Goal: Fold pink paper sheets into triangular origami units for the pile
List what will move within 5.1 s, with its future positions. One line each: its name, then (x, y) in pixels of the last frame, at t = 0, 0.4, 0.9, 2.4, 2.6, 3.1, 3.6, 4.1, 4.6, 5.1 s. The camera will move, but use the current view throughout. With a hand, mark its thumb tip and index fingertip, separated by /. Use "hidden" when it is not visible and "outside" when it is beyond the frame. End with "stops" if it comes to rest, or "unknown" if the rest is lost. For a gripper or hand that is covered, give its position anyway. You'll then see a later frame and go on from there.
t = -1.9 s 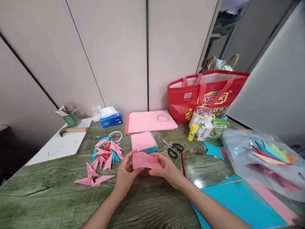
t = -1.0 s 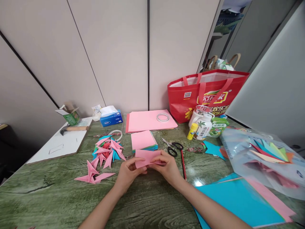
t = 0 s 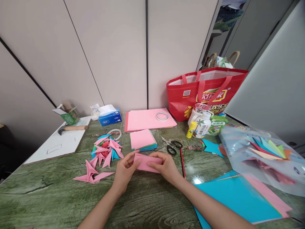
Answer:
pink square paper sheet: (147, 163) (146, 165) (146, 166) (146, 164) (146, 164) (146, 164) (148, 170) (148, 165) (146, 166) (149, 164)
left hand: (142, 161)/(140, 150) (141, 161)/(142, 159) (142, 161)/(142, 160) (140, 160)/(140, 159) (140, 160)/(140, 161) (140, 161)/(140, 161) (144, 163)/(144, 164) (143, 162)/(144, 157) (147, 166)/(148, 166) (144, 164)/(143, 166)
right hand: (148, 164)/(148, 159) (148, 165)/(146, 159) (148, 165)/(146, 160) (149, 161)/(150, 161) (149, 161)/(150, 161) (149, 161)/(150, 161) (148, 162)/(149, 167) (150, 159)/(150, 163) stops

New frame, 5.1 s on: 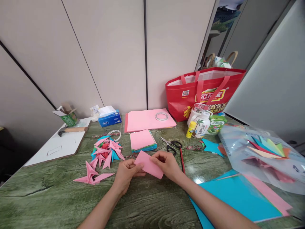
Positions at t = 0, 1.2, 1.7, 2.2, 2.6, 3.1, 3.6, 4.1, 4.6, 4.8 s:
pink square paper sheet: (149, 165) (151, 171) (149, 162) (148, 160) (147, 159) (146, 158) (144, 156) (147, 157) (145, 157) (145, 159)
left hand: (144, 164)/(143, 167) (147, 171)/(149, 157) (143, 166)/(147, 161) (142, 164)/(145, 159) (141, 163)/(143, 156) (140, 162)/(141, 153) (139, 160)/(138, 152) (146, 169)/(142, 150) (148, 170)/(138, 149) (150, 176)/(139, 150)
right hand: (150, 158)/(152, 163) (150, 164)/(151, 168) (151, 169)/(153, 147) (148, 168)/(149, 158) (152, 166)/(152, 158) (154, 162)/(154, 157) (155, 157)/(156, 156) (151, 159)/(146, 155) (147, 165)/(144, 154) (145, 168)/(143, 154)

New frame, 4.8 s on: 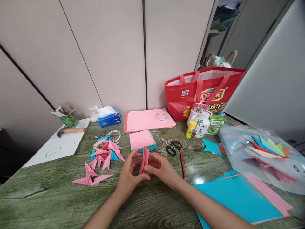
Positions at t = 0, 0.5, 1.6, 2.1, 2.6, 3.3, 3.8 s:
pink square paper sheet: (144, 160) (143, 162) (146, 151) (143, 158) (146, 163) (146, 165) (147, 168)
left hand: (150, 177)/(139, 151) (139, 161)/(138, 150) (127, 154)/(136, 145) (141, 162)/(142, 160) (142, 164)/(143, 160) (143, 164)/(145, 161) (140, 161)/(142, 158)
right hand: (145, 169)/(142, 155) (148, 162)/(144, 158) (152, 157)/(153, 159) (149, 163)/(150, 154) (149, 162)/(148, 156) (148, 162)/(147, 157) (148, 164)/(146, 162)

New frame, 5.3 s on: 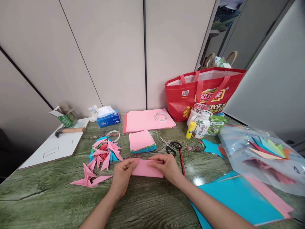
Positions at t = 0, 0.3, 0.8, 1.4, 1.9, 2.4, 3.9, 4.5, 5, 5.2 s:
pink square paper sheet: (147, 169) (147, 169) (147, 165) (148, 164) (150, 166) (152, 170) (145, 157) (146, 158) (147, 158) (148, 160)
left hand: (139, 163)/(140, 159) (139, 163)/(140, 160) (147, 171)/(146, 163) (144, 167)/(143, 166) (145, 170)/(141, 153) (148, 179)/(150, 168) (141, 165)/(140, 154) (142, 167)/(140, 154) (142, 166)/(140, 154) (144, 169)/(143, 156)
right hand: (148, 164)/(147, 161) (148, 163)/(148, 163) (150, 160)/(151, 163) (150, 159)/(151, 163) (151, 160)/(152, 163) (151, 164)/(153, 167) (157, 162)/(155, 158) (154, 164)/(152, 159) (150, 168)/(150, 154) (149, 171)/(150, 157)

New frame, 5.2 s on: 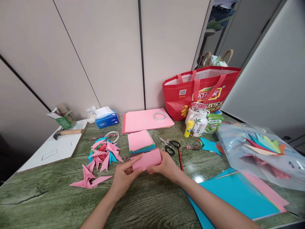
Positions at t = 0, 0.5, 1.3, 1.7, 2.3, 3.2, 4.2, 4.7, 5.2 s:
left hand: (143, 168)/(142, 155) (140, 166)/(138, 153) (142, 170)/(141, 153) (138, 166)/(137, 152) (139, 162)/(139, 152) (135, 165)/(143, 161) (143, 166)/(127, 146) (143, 166)/(143, 161) (144, 167)/(144, 161)
right hand: (148, 171)/(149, 157) (155, 157)/(158, 150) (149, 167)/(149, 153) (151, 167)/(147, 157) (146, 173)/(142, 164) (156, 158)/(148, 155) (145, 174)/(148, 151) (145, 168)/(157, 139) (146, 169)/(149, 150)

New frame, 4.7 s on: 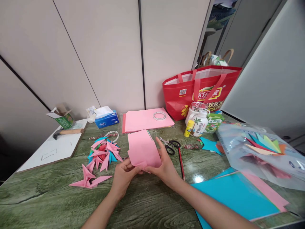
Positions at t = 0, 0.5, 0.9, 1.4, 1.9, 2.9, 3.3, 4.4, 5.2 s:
left hand: (143, 166)/(143, 160) (144, 167)/(143, 161) (144, 167)/(145, 162) (145, 168)/(144, 164) (145, 167)/(144, 163) (146, 169)/(147, 168) (142, 164)/(142, 163) (140, 163)/(140, 160) (137, 160)/(130, 147)
right hand: (145, 168)/(157, 139) (145, 169)/(149, 149) (146, 167)/(147, 156) (146, 167)/(146, 159) (145, 167)/(146, 160) (148, 167)/(150, 150) (144, 169)/(152, 146) (150, 164)/(151, 147) (152, 161)/(147, 156)

